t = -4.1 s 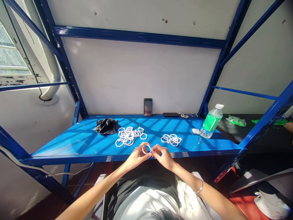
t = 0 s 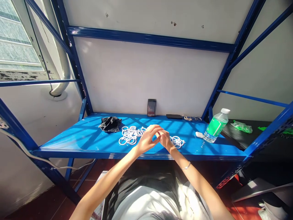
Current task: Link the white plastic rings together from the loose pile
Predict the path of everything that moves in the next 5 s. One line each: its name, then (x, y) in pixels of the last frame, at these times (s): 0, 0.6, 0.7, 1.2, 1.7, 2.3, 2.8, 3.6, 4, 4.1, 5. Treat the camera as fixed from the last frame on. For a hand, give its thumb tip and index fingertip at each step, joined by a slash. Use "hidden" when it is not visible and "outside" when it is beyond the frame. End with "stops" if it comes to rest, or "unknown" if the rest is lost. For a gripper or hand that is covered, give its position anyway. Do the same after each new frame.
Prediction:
left hand: (162, 138)/(165, 131) (154, 133)/(154, 127) (154, 133)/(154, 127) (154, 134)/(154, 128) (153, 135)/(155, 129) (154, 136)/(155, 129) (154, 136)/(155, 129) (153, 134)/(154, 128) (153, 134)/(153, 128) (153, 134)/(154, 127) (153, 133)/(152, 126)

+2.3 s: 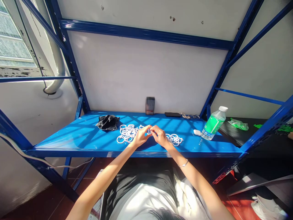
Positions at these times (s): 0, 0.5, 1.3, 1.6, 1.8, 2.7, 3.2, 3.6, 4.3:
left hand: (152, 134)/(153, 127) (152, 134)/(153, 127) (152, 132)/(152, 126) (152, 132)/(152, 126) (152, 132)/(152, 125) (151, 131)/(150, 124) (151, 131)/(151, 126) (151, 130)/(151, 133) (151, 132)/(150, 136)

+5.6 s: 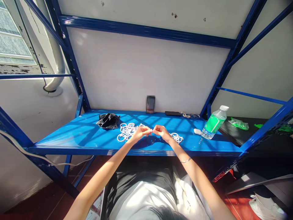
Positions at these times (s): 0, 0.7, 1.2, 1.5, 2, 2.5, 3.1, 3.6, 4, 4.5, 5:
left hand: (152, 130)/(152, 133) (150, 129)/(151, 128) (149, 127)/(151, 126) (149, 128)/(151, 126) (149, 128)/(151, 127) (149, 128)/(150, 127) (149, 125)/(151, 126) (148, 124)/(151, 127) (148, 124)/(151, 126) stops
right hand: (152, 131)/(154, 133) (152, 129)/(151, 130) (151, 129)/(151, 120) (151, 129)/(151, 122) (151, 129)/(151, 122) (151, 129)/(150, 123) (152, 129)/(152, 122) (151, 129)/(151, 122) (152, 129)/(152, 122) (152, 129)/(152, 122) (152, 129)/(149, 124)

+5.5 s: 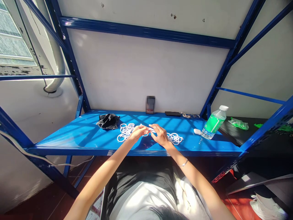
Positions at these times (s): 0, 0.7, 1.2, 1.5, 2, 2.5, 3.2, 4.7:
white plastic ring: (152, 129) (152, 128) (152, 128) (151, 128) (138, 128) hidden hidden hidden
white plastic ring: hidden hidden hidden hidden hidden hidden (164, 136) (158, 134)
small bunch of white plastic rings: (174, 139) (174, 139) (174, 139) (174, 139) (174, 139) (174, 139) (172, 138) (169, 134)
left hand: (149, 127)/(149, 129) (150, 126)/(150, 127) (150, 128)/(151, 127) (148, 128)/(149, 128) (142, 127)/(142, 128) (132, 126)/(133, 128) (132, 127)/(131, 128) (156, 141)/(160, 137)
right hand: (151, 131)/(148, 126) (150, 131)/(152, 126) (150, 131)/(152, 127) (149, 132)/(149, 126) (157, 129)/(156, 128) (168, 131)/(166, 130) (167, 131)/(166, 132) (168, 123)/(166, 123)

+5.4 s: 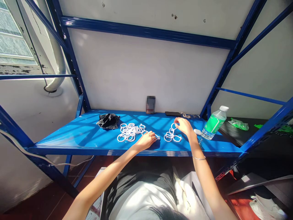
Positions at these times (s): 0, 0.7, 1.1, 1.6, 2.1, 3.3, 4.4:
white plastic ring: (156, 136) (156, 135) (155, 132) (153, 128) (152, 127) (149, 129) (149, 129)
left hand: (156, 139)/(155, 141) (156, 137)/(155, 139) (155, 135)/(154, 137) (153, 132)/(152, 133) (153, 131)/(153, 123) (150, 132)/(151, 127) (150, 131)/(151, 125)
right hand: (176, 123)/(174, 123) (176, 128)/(175, 128) (164, 130)/(163, 130) (156, 131)/(157, 129) (156, 129)/(157, 129) (154, 131)/(153, 130) (154, 130)/(153, 131)

